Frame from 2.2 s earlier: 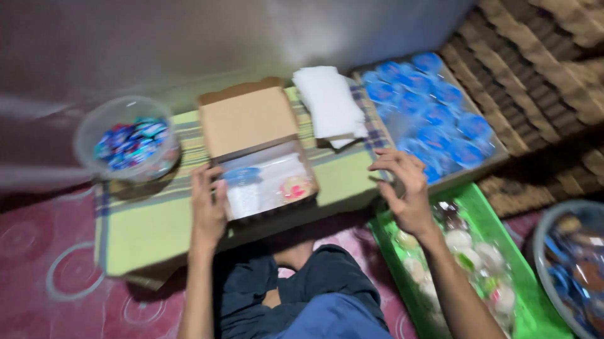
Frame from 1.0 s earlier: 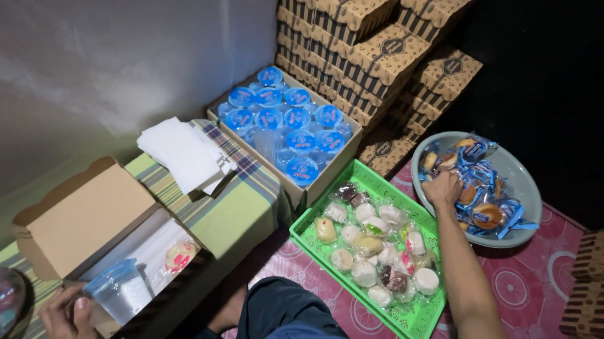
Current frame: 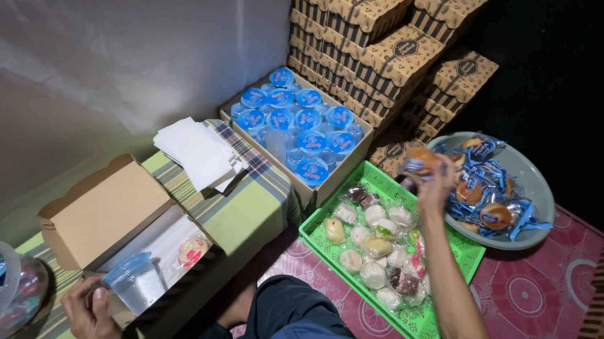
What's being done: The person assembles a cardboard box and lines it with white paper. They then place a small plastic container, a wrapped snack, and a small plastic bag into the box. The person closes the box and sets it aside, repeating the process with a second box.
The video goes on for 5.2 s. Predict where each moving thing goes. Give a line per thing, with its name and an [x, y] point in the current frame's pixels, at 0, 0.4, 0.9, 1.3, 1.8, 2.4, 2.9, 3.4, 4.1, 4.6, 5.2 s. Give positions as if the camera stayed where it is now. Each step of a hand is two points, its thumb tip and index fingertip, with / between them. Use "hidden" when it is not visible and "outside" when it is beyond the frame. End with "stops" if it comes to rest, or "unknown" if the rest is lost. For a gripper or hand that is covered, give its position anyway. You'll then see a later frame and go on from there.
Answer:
brown printed cardboard snack box: [130, 243] [140, 242] stops
round pastry in blue and clear wrapper: [422, 164] [293, 176] [170, 213] [116, 225] [109, 239] [124, 251] [107, 257] [159, 240] [151, 249] [164, 245] [162, 245]
left hand: [101, 292]/[101, 283] [107, 292]/[105, 281] [100, 292]/[103, 279] [89, 297]/[105, 281] [91, 295]/[104, 282] [92, 296]/[101, 286] [88, 300]/[101, 288] stops
right hand: [435, 160]/[437, 154] [296, 182]/[300, 152] [163, 219]/[178, 171] [107, 234]/[113, 200] [133, 247]/[110, 220] [160, 244]/[112, 239] [125, 257]/[76, 236] [153, 217]/[148, 220] [169, 261]/[150, 236] [172, 234]/[173, 229] [166, 235]/[158, 234]

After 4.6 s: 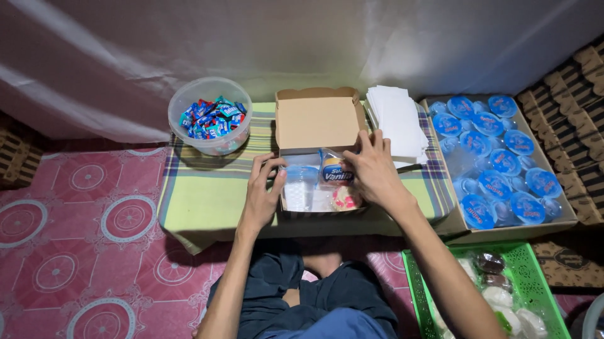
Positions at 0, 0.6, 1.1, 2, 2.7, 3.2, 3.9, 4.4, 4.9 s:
small wrapped candy: hidden hidden hidden [229, 99] [288, 149] [326, 182] stops
left hand: [286, 168]/[288, 167] [286, 167]/[286, 167] [248, 124]/[246, 118] [230, 102]/[224, 98] [325, 183]/[333, 175] [287, 184]/[291, 173] [273, 186]/[272, 181] [282, 153]/[274, 137] [278, 148]/[275, 131]
right hand: [347, 167]/[351, 164] [345, 165]/[340, 160] [368, 166]/[367, 164] [366, 168]/[363, 166] [367, 169]/[365, 168] [426, 175]/[425, 172] [578, 225]/[580, 219] [395, 169]/[395, 164] [371, 139]/[374, 125]

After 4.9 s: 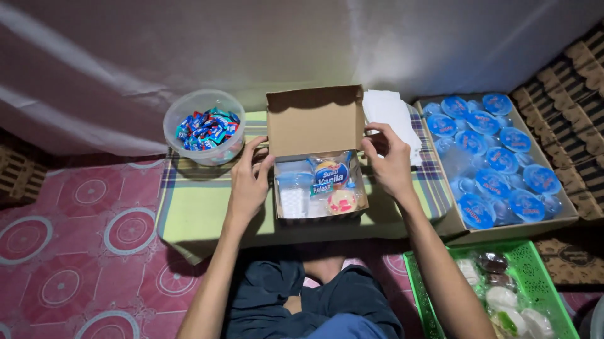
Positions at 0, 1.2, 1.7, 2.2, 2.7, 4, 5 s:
brown printed cardboard snack box: [317, 160] [316, 182] [316, 183] [316, 183] [314, 183] [314, 183] [315, 187]
left hand: [271, 155]/[268, 138] [286, 222]/[279, 193] [285, 220]/[278, 196] [285, 220]/[278, 198] [280, 216]/[274, 198] [273, 225]/[273, 208] [298, 184]/[297, 157]
right hand: [363, 142]/[366, 128] [361, 209]/[358, 181] [359, 211]/[358, 186] [358, 212]/[355, 190] [355, 212]/[354, 186] [357, 225]/[350, 193] [336, 183]/[342, 148]

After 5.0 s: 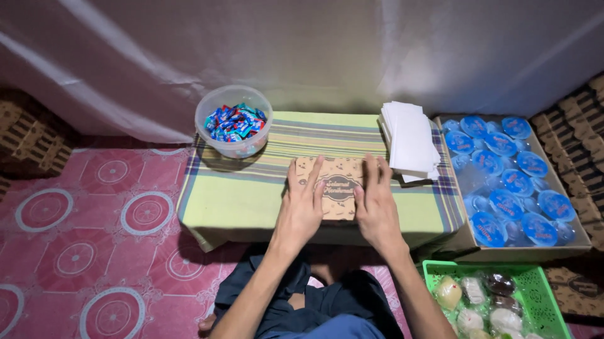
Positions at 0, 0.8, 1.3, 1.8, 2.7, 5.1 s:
brown printed cardboard snack box: [337, 188] [324, 199] [98, 163] [152, 173] [168, 151] hidden
left hand: [322, 183]/[324, 156] [320, 245]/[270, 239] [108, 195]/[69, 216] [156, 176]/[137, 192] [194, 167]/[168, 158] unknown
right hand: [360, 186]/[369, 152] [353, 210]/[378, 182] [344, 194]/[337, 185] [333, 210]/[328, 198] [329, 209]/[324, 199] outside

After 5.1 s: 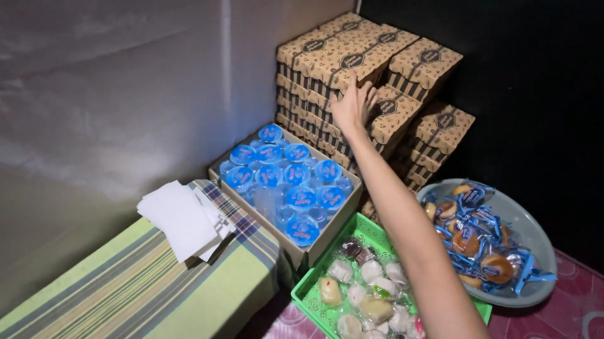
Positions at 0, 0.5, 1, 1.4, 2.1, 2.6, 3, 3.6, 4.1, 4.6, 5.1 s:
brown printed cardboard snack box: [347, 62] [339, 70] [243, 210] [170, 335] outside outside outside outside outside outside outside
right hand: [334, 98]/[350, 71] [329, 105]/[342, 84] [237, 271]/[249, 244] outside outside/[163, 301] outside/[160, 284] outside/[168, 280] outside/[150, 292] outside/[157, 293] outside/[161, 290] outside/[160, 292]

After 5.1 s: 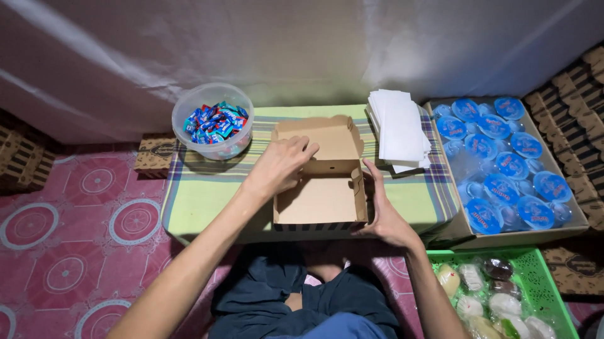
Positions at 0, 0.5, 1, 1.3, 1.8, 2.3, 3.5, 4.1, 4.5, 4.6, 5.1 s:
brown printed cardboard snack box: [319, 174] [316, 167] [311, 166] [311, 163] [310, 162] [308, 161] [286, 160] stops
white paper napkin: hidden hidden [394, 128] [394, 128] [396, 125] [427, 133] [334, 193] [343, 201] [337, 204] [338, 207] [342, 171]
left hand: [295, 171]/[308, 147] [279, 151]/[279, 139] [276, 182]/[273, 158] [276, 176]/[272, 155] [277, 177]/[272, 155] [269, 176]/[263, 151] [313, 217]/[308, 189] [313, 213]/[306, 189] [290, 201]/[287, 190] [292, 200]/[295, 193] [311, 225]/[303, 155]
right hand: [351, 235]/[364, 157] [351, 234]/[364, 158] [346, 234]/[359, 159] [347, 225]/[364, 163] [412, 161]/[406, 145] [456, 143]/[468, 131] [332, 233]/[343, 205] [358, 216]/[363, 191] [378, 217]/[414, 174] [382, 212]/[393, 187] [362, 197]/[356, 162]

